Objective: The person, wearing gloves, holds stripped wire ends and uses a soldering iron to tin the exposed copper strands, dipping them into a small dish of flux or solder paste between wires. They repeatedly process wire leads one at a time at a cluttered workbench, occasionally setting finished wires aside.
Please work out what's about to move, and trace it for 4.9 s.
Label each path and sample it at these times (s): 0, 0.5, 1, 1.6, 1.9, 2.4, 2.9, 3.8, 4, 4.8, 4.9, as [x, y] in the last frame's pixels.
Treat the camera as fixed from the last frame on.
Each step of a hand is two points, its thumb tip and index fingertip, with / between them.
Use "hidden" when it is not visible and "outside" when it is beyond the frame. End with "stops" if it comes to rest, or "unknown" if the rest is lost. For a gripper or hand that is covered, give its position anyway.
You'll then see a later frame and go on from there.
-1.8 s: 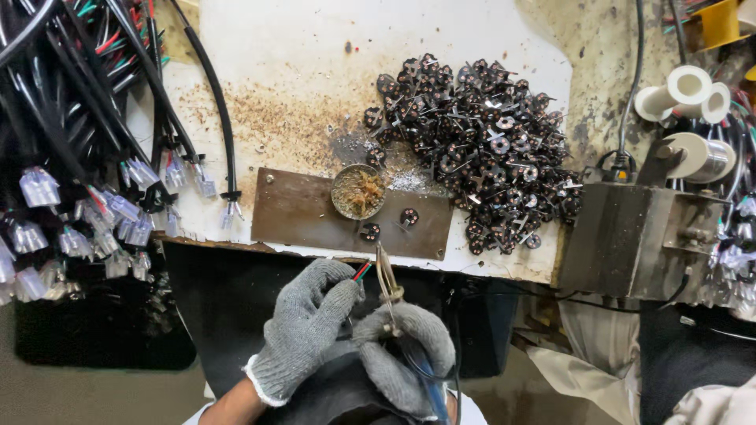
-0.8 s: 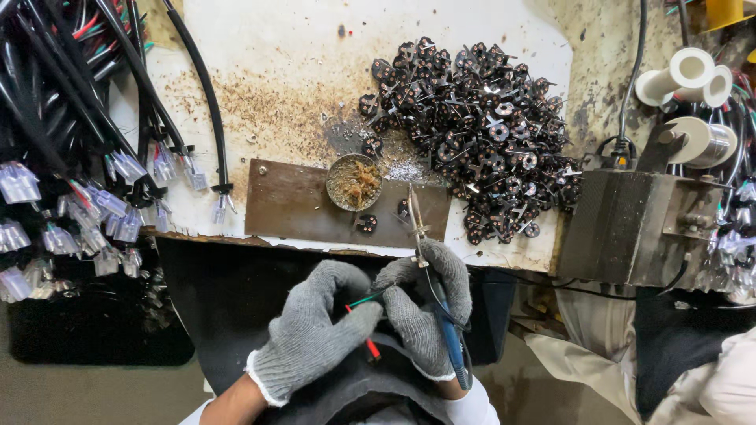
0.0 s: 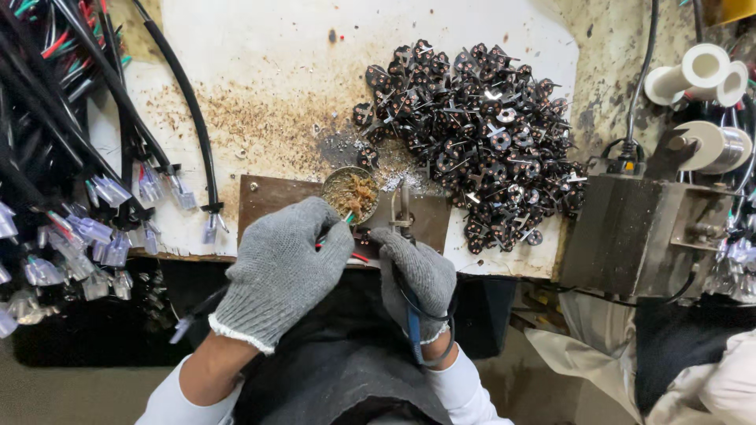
blue-handled soldering iron: [408, 277] [441, 302] [425, 318] [432, 315] [428, 315] [425, 314] [404, 322] [515, 288] [461, 279] [469, 276] [446, 321]
black cable with colored leads: [266, 274] [273, 291] [274, 292] [273, 289] [273, 290] [272, 288] [273, 289] [269, 285] [271, 288] [296, 291] [288, 294]
round black contact disc: [363, 236] [363, 236] [363, 236] [363, 236] [363, 236] [363, 236] [363, 236] [345, 242] [344, 243] [345, 248] [340, 253]
left hand: [342, 230]/[331, 232] [344, 264]/[338, 258] [347, 267]/[338, 259] [349, 267]/[336, 261] [348, 267]/[338, 257] [351, 263]/[339, 248] [353, 268]/[340, 256] [350, 257]/[336, 258] [352, 261]/[338, 261] [349, 265]/[330, 250] [352, 283]/[336, 261]
right hand: [382, 245]/[380, 236] [410, 286]/[419, 263] [397, 313]/[402, 283] [402, 309]/[406, 283] [398, 309]/[404, 278] [385, 310]/[394, 280] [385, 311]/[390, 290] [446, 231]/[458, 215] [438, 246]/[460, 235] [453, 288]/[447, 246] [432, 296]/[439, 266]

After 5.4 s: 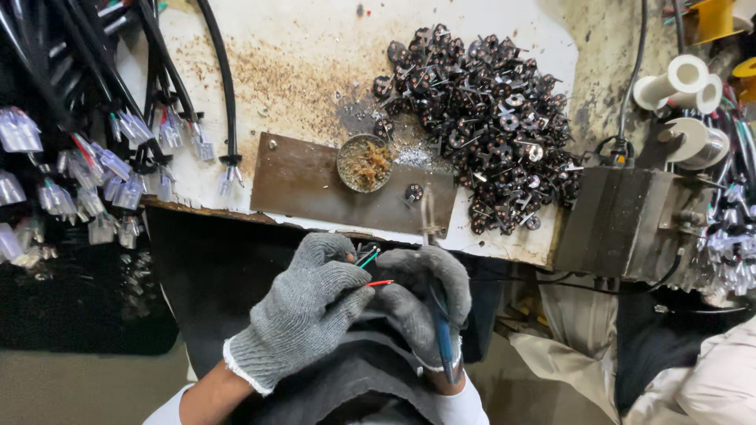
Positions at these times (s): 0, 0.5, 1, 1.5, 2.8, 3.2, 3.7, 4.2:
blue-handled soldering iron: [436, 293] [449, 244] [409, 270] [393, 262] [446, 279] [420, 297] [442, 279] [425, 299]
black cable with colored leads: [331, 289] [310, 247] [309, 266] [327, 247] [321, 259] [320, 262] [322, 251] [324, 253]
round black contact disc: [367, 250] [363, 215] [357, 234] hidden [360, 221] [360, 225] [363, 221] [362, 219]
left hand: [367, 296]/[362, 276] [355, 221]/[346, 221] [352, 239]/[342, 236] [354, 233]/[353, 231] [363, 240]/[346, 236] [364, 249]/[346, 241] [362, 238]/[349, 231] [365, 238]/[350, 233]
right hand: [396, 288]/[434, 256] [419, 230]/[427, 217] [386, 259]/[383, 245] [355, 248]/[384, 237] [419, 269]/[417, 256] [392, 292]/[400, 271] [410, 264]/[407, 258] [396, 291]/[402, 267]

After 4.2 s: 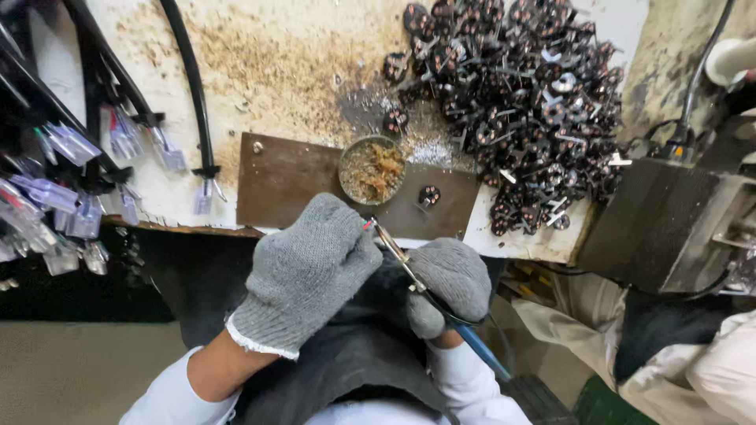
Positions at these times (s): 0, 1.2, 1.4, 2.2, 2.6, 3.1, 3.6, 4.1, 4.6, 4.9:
blue-handled soldering iron: [437, 305] [506, 251] [473, 250] [438, 240] [433, 248] [415, 269] [426, 239] [489, 284] [478, 321] [575, 307]
black cable with colored leads: [325, 262] [298, 276] [297, 277] [277, 270] [286, 268] [254, 293] hidden hidden hidden hidden
black cable with colored leads: [193, 71] [193, 71] [193, 71] [193, 71] [193, 71] [193, 71] [205, 51] [216, 33] [356, 368] [316, 338]
round black contact disc: [369, 223] [372, 217] [375, 217] [335, 215] [341, 215] [318, 226] hidden hidden hidden hidden
round black contact disc: hidden hidden hidden hidden [461, 202] [450, 201] [438, 199] [427, 198] stops
left hand: [372, 244]/[355, 239] [374, 229]/[358, 226] [375, 230]/[360, 229] [337, 231]/[319, 231] [343, 230]/[324, 233] [266, 270]/[255, 254] unknown
right hand: [406, 297]/[413, 265] [485, 240]/[517, 203] [448, 221]/[477, 199] [442, 217]/[456, 200] [433, 215]/[436, 194] [411, 231]/[414, 214] [421, 213]/[428, 191] [468, 253]/[457, 245] [426, 304]/[460, 271] [477, 290]/[525, 269]

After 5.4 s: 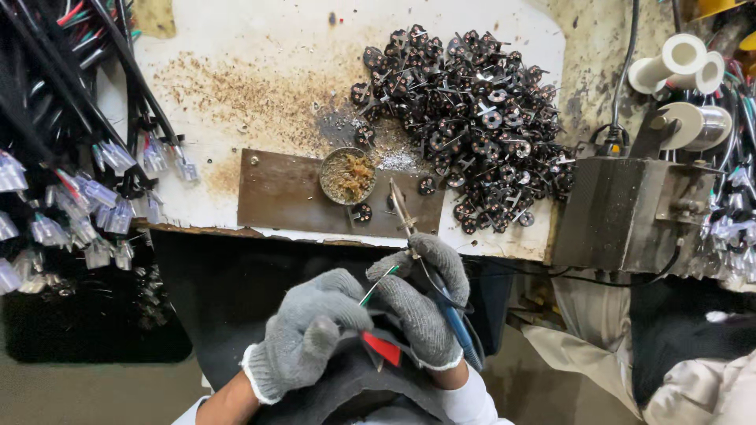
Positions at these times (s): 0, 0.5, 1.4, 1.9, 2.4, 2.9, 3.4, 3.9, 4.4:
blue-handled soldering iron: [432, 277] [434, 260] [439, 279] [424, 292] [444, 279] [427, 286] [433, 281] [456, 237] [452, 251]
black cable with colored leads: [337, 328] [310, 291] [295, 253] [294, 255] [298, 260] [299, 258] [298, 257] [297, 262] [290, 263]
left hand: [356, 309]/[363, 308] [353, 270]/[348, 263] [341, 244]/[336, 233] [344, 246]/[339, 236] [348, 248]/[339, 236] [348, 245]/[341, 235] [346, 241]/[340, 230] [347, 238]/[340, 231] [348, 239]/[338, 238]
right hand: [382, 287]/[412, 244] [389, 257]/[421, 222] [406, 260]/[410, 240] [399, 287]/[403, 261] [408, 267]/[409, 257] [399, 284]/[399, 260] [402, 259]/[400, 252] [442, 232]/[460, 207] [440, 213]/[458, 193]

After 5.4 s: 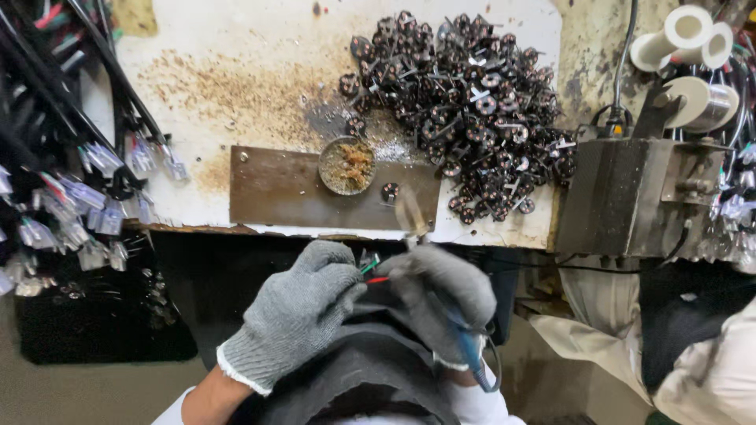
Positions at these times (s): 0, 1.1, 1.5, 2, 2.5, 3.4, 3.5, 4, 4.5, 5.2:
blue-handled soldering iron: [443, 295] [440, 239] [430, 251] [373, 260] [390, 260] [439, 272] [455, 257] [421, 284] [431, 289] [425, 287]
black cable with colored leads: [331, 289] [335, 270] [305, 253] [311, 254] [315, 261] [316, 264] [318, 262] stops
round black contact disc: [369, 260] [384, 232] [365, 226] [359, 225] [354, 223] stops
left hand: [361, 288]/[356, 272] [362, 253]/[357, 246] [346, 221]/[333, 224] [333, 235]/[336, 235] [345, 238]/[337, 237] [351, 242]/[339, 243] [351, 241]/[338, 243] [351, 239]/[340, 240] [354, 239]/[341, 241] [357, 236]/[340, 237]
right hand: [397, 270]/[405, 252] [405, 229]/[452, 205] [391, 234]/[408, 224] [349, 243]/[364, 232] [364, 239]/[378, 234] [411, 261]/[411, 251] [411, 256]/[413, 247] [395, 271]/[398, 250] [405, 281]/[405, 259] [400, 278]/[401, 256]

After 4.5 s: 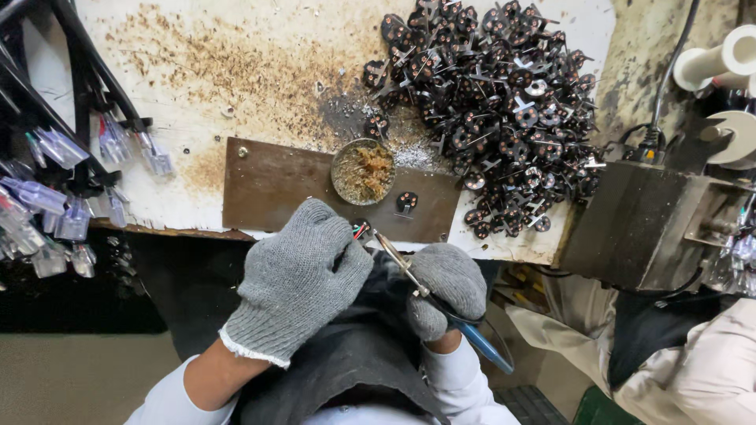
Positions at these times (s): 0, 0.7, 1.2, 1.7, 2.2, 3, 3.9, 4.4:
blue-handled soldering iron: [437, 303] [431, 300] [414, 303] [554, 332] [444, 256] [446, 262] [403, 285] [416, 246]
black cable with colored leads: [321, 269] [322, 267] [315, 266] [317, 264] [266, 263] [257, 258] [239, 274] outside
round black contact disc: [363, 228] [360, 226] [358, 227] [363, 222] [318, 219] [311, 218] [309, 216] hidden
round black contact disc: [406, 201] [406, 201] [406, 201] [406, 201] [408, 202] [370, 218] stops
left hand: [362, 247]/[346, 247] [364, 244]/[346, 244] [364, 242]/[343, 245] [364, 238]/[341, 243] [324, 232]/[303, 237] [315, 235]/[286, 239] [264, 260]/[250, 234] outside
right hand: [411, 294]/[410, 266] [406, 290]/[406, 263] [390, 289]/[395, 270] [547, 305]/[548, 279] [417, 232]/[429, 210] [429, 221]/[447, 211] [396, 243]/[399, 234] [412, 201]/[407, 187]

